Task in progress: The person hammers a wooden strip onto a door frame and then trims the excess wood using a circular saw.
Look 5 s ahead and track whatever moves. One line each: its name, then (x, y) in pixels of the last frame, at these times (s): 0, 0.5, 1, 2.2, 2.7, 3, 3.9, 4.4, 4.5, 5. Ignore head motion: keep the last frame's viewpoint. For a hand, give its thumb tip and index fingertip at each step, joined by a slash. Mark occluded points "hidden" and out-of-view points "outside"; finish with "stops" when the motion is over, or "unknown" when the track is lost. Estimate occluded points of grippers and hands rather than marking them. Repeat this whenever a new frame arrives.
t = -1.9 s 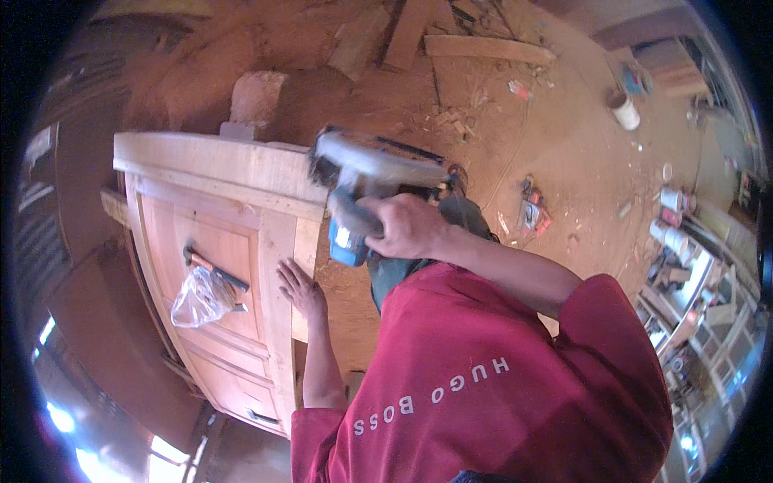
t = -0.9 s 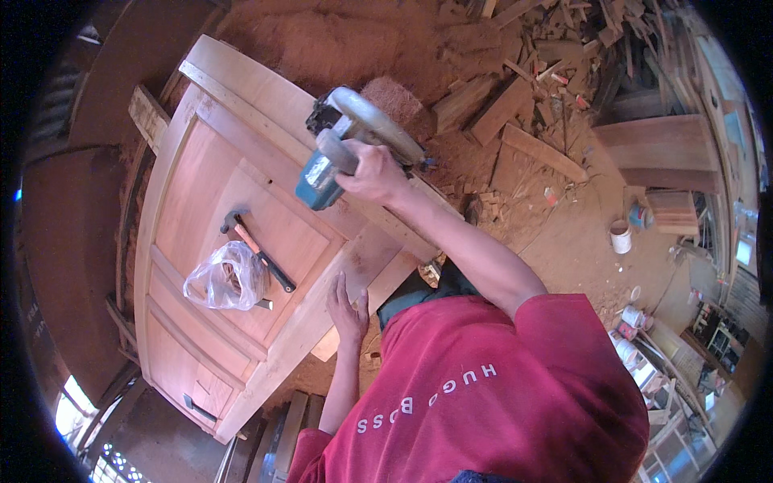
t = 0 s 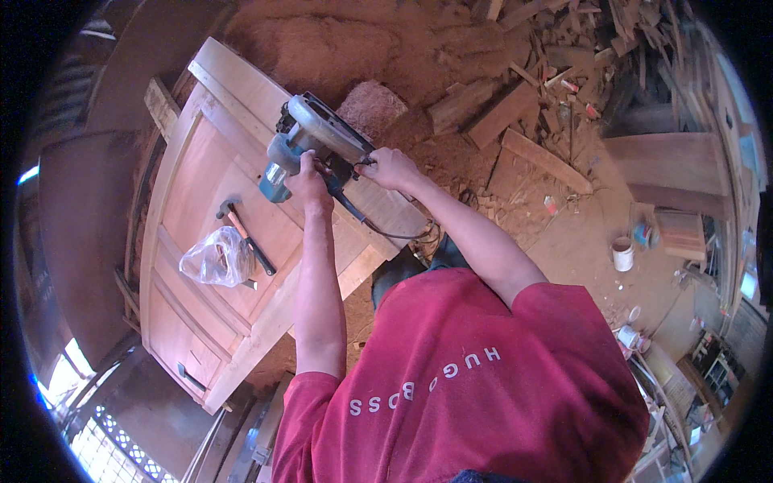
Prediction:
blue and silver circular saw: (314, 142) (311, 145) (309, 144) (310, 143) (309, 144) (310, 143) (304, 147) (310, 144) (321, 147) (438, 246)
left hand: (310, 150)/(310, 154) (305, 148)/(309, 154) (311, 148)/(314, 151) (315, 148)/(317, 151) (316, 149)/(319, 153) (316, 148)/(321, 152) (337, 171)/(312, 164) (357, 305)/(332, 278) (354, 300)/(335, 272) (325, 293)/(324, 269)
right hand: (355, 171)/(373, 166) (366, 168)/(381, 171) (373, 160)/(374, 157) (363, 158)/(376, 165) (365, 168)/(382, 160) (366, 161)/(381, 162) (361, 168)/(370, 151) (313, 153)/(314, 147) (322, 152)/(323, 147) (440, 266)/(443, 246)

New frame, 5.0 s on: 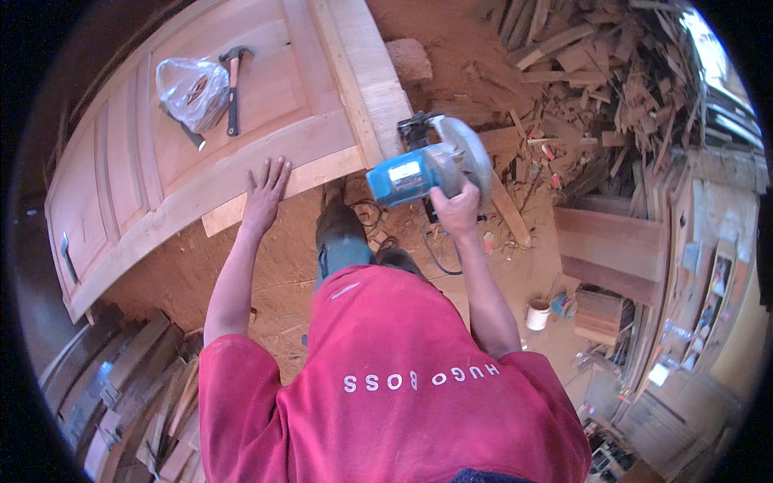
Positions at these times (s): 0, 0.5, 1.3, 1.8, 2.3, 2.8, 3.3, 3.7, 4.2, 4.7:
blue and silver circular saw: (437, 168) (416, 190) (409, 164) (405, 144) (397, 128) (393, 119) (392, 111) (394, 121) (388, 105) (379, 80)
right hand: (432, 187)/(439, 173) (412, 213)/(417, 196) (406, 186)/(406, 169) (397, 165)/(397, 149) (390, 145)/(391, 132) (384, 135)/(386, 122) (383, 127)/(384, 116) (386, 138)/(386, 125) (379, 119)/(379, 108) (369, 93)/(370, 87)

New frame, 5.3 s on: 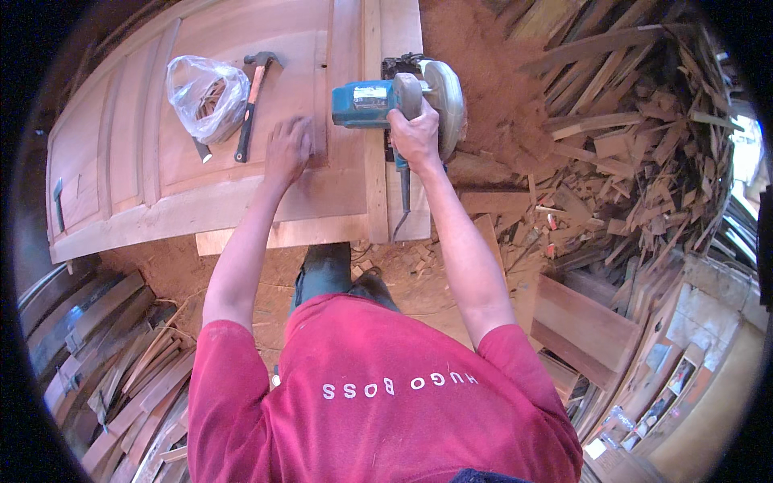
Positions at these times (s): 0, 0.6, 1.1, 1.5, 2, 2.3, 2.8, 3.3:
blue and silver circular saw: (406, 101) (401, 30) outside outside outside outside outside outside
left hand: (306, 137)/(307, 118) (328, 89)/(322, 73) (330, 94)/(323, 75) stops
right hand: (392, 111)/(393, 103) (389, 32)/(390, 32) outside outside outside outside outside outside

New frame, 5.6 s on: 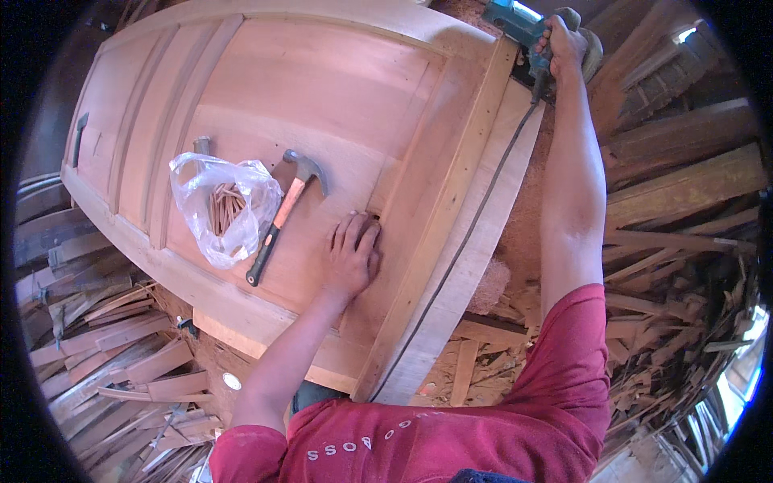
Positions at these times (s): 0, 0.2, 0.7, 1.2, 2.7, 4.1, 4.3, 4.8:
blue and silver circular saw: (546, 36) (552, 37) (601, 334) outside outside outside outside outside
L-shaped wooden guide strip: (449, 199) (449, 199) (449, 199) (449, 199) (151, 224) outside outside outside
left hand: (372, 250)/(374, 226) (374, 250)/(377, 224) (374, 241)/(377, 219) (348, 333)/(357, 306) (153, 475)/(132, 462) outside outside outside
right hand: (547, 19)/(545, 24) (553, 29)/(551, 32) (569, 388)/(577, 382) outside outside outside outside outside

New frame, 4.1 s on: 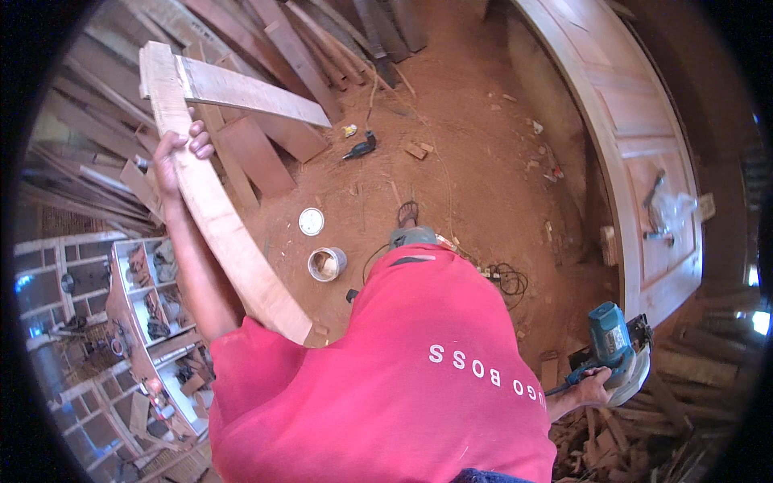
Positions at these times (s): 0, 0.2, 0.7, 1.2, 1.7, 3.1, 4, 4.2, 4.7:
blue and silver circular saw: (618, 348) (623, 340) (621, 330) (627, 334) (659, 294) hidden hidden hidden outside
L-shaped wooden guide strip: (199, 169) (192, 190) (184, 196) (194, 204) (233, 111) hidden hidden hidden hidden
left hand: (179, 139)/(196, 109) (173, 160)/(177, 152) (160, 192)/(165, 187) (175, 211)/(188, 208) (353, 139)/(343, 146) outside unknown
right hand: (608, 369)/(610, 368) (617, 363)/(614, 364) (615, 356)/(612, 356) (616, 357)/(617, 352) (644, 324)/(650, 322) unknown

